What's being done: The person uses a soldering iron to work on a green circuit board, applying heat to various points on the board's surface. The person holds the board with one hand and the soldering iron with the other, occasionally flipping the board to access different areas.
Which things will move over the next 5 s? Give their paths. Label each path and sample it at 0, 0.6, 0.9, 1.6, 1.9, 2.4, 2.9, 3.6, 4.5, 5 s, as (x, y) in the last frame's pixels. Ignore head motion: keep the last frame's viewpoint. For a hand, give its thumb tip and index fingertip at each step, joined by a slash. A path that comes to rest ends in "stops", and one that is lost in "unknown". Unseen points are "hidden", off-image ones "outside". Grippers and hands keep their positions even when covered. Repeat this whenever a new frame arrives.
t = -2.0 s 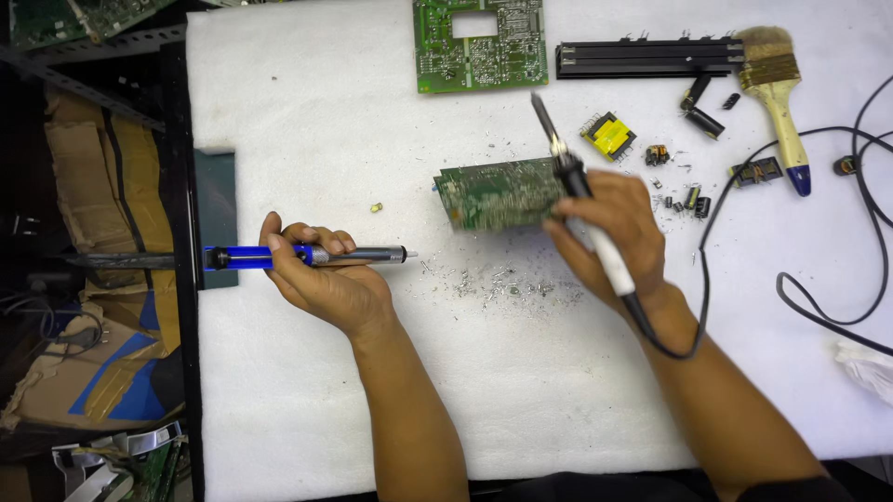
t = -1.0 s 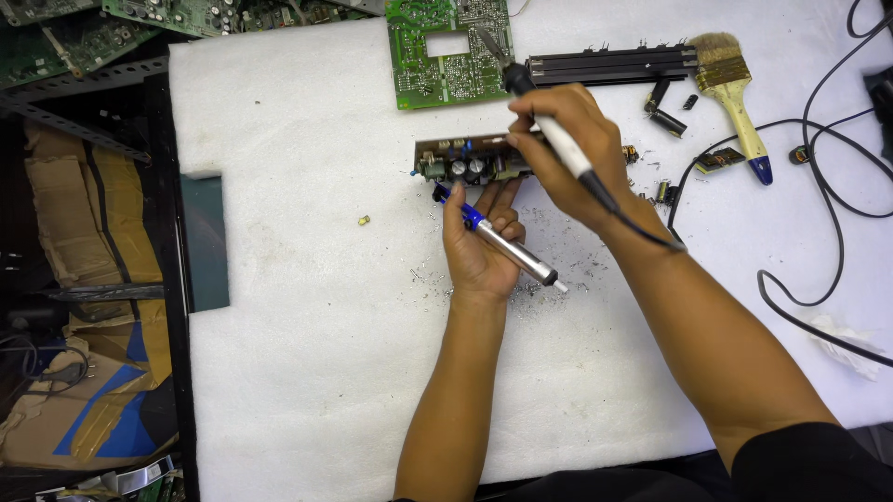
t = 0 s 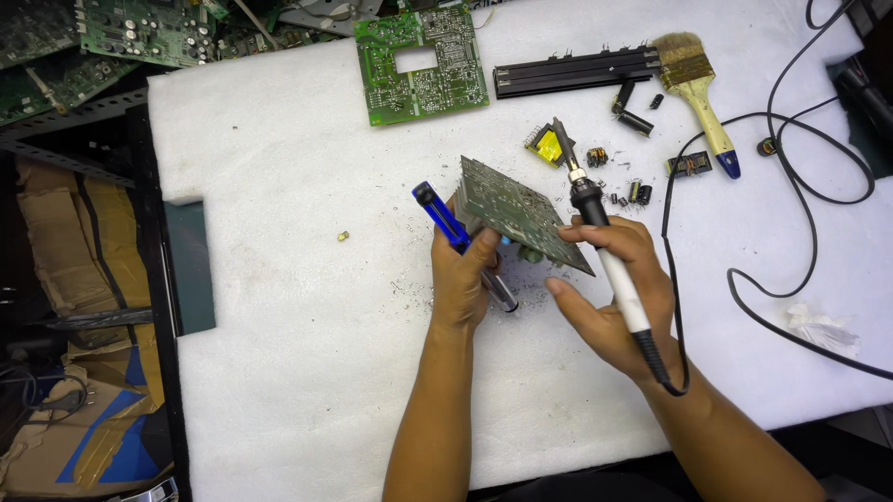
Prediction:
dark green circuit board with silver heatsink: (522, 216) (585, 226) (568, 244) (563, 256) stops
white and black soldering iron: (607, 251) (669, 254) (635, 279) (617, 283) (630, 271) (616, 264) (681, 237) (670, 224) (664, 223) (659, 220)
blue and silver desoldering pump: (465, 245) (513, 247) (495, 256) (497, 261) (499, 262) (511, 265) (507, 257) stops
left hand: (503, 220)/(472, 184) (569, 251)/(535, 199) (537, 253)/(533, 226) (524, 261)/(533, 233) (526, 264)/(533, 236) (556, 329)/(541, 226) (559, 326)/(531, 224) (578, 311)/(540, 220) (562, 291)/(537, 218) (556, 289)/(533, 223)
right hand: (550, 274)/(584, 230) (601, 271)/(654, 239) (573, 293)/(617, 273) (568, 300)/(601, 282) (575, 297)/(612, 273) (551, 323)/(603, 254) (686, 242)/(667, 205) (698, 213)/(649, 215) (695, 209)/(646, 215) (680, 200)/(642, 212)

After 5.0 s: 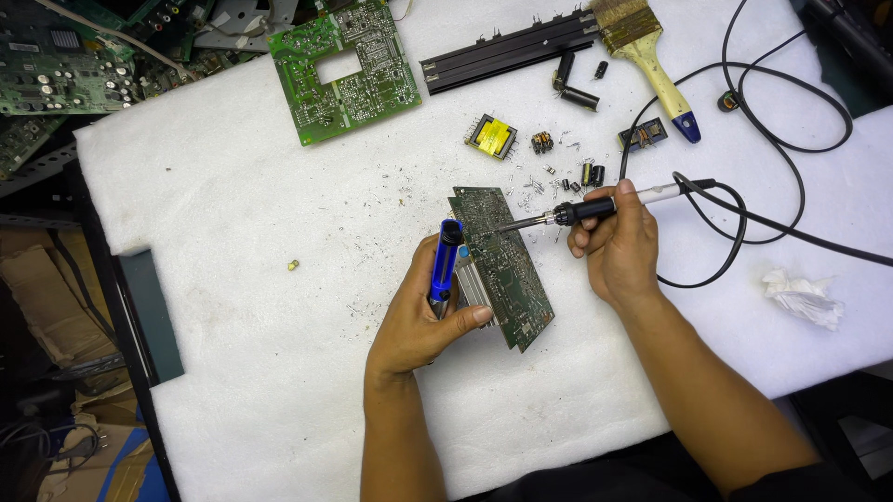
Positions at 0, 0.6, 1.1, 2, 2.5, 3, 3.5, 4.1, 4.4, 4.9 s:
white and black soldering iron: (608, 205) (610, 206) (622, 230) (622, 266) (611, 297) (602, 306) (600, 306) (607, 306) (604, 307) (598, 309)
left hand: (491, 306)/(464, 235) (494, 308)/(468, 240) (503, 307)/(472, 233) (511, 305)/(475, 232) (512, 307)/(474, 237) (514, 304)/(475, 237) stops
right hand: (627, 181)/(590, 198) (623, 188)/(593, 200) (628, 218)/(606, 223) (599, 254)/(603, 255) (576, 273)/(587, 277) (568, 283)/(578, 285) (567, 281)/(577, 285) (578, 284)/(584, 287) (575, 285)/(581, 288) (571, 287)/(577, 290)

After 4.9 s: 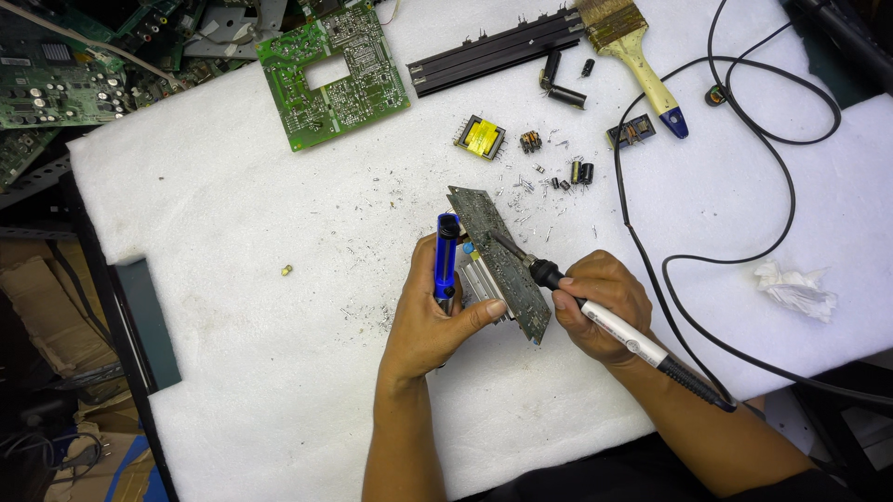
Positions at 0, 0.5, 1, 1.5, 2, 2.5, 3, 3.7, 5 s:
white and black soldering iron: (586, 307) (579, 314) (575, 318) (573, 322) (593, 313) (586, 315) (584, 313) (587, 311) (581, 318)
right hand: (559, 285)/(565, 288) (552, 293)/(560, 293) (551, 295)/(557, 296) (548, 300)/(556, 301) (567, 294)/(570, 293) (559, 296)/(564, 293) (557, 292)/(560, 291) (558, 292)/(562, 289) (554, 298)/(559, 295)

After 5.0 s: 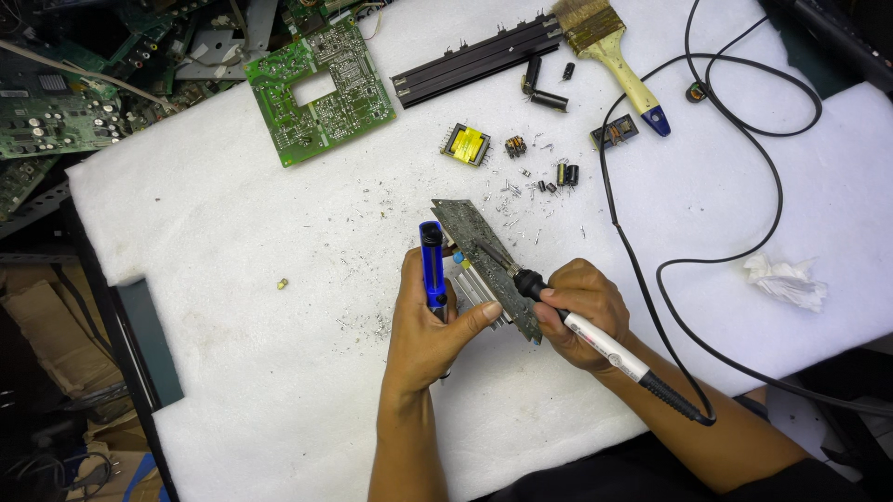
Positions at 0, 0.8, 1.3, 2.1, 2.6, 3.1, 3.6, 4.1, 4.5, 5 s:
white and black soldering iron: (569, 319) (568, 320) (568, 321) (576, 316) (573, 314) (569, 319) (571, 319) (588, 312) stops
right hand: (542, 301)/(546, 298) (542, 301)/(546, 299) (542, 304)/(546, 302) (550, 302)/(553, 297) (543, 296)/(547, 293) (540, 302)/(546, 298) (545, 302)/(549, 299) (560, 298)/(562, 292) stops

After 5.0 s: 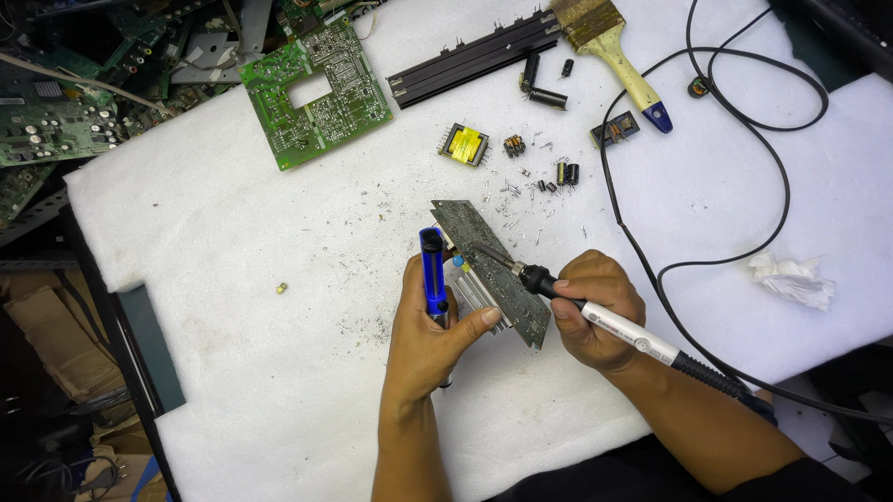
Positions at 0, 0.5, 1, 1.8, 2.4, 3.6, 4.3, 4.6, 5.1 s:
right hand: (560, 296)/(559, 290) (560, 292)/(557, 288) (545, 301)/(547, 296) (552, 303)/(553, 295) (559, 300)/(557, 292) (542, 307)/(547, 301) (565, 288)/(562, 283) (561, 291)/(559, 286) (550, 306)/(549, 296)

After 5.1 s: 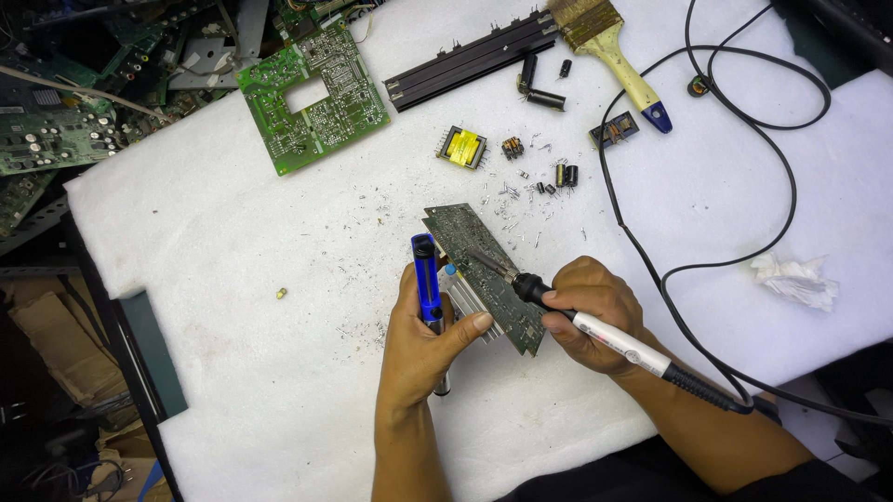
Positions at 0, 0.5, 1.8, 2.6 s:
white and black soldering iron: (578, 319) (571, 326) (563, 335) (574, 322)
right hand: (549, 311)/(549, 301) (537, 318)/(542, 309) (535, 328)/(540, 316) (545, 312)/(547, 304)

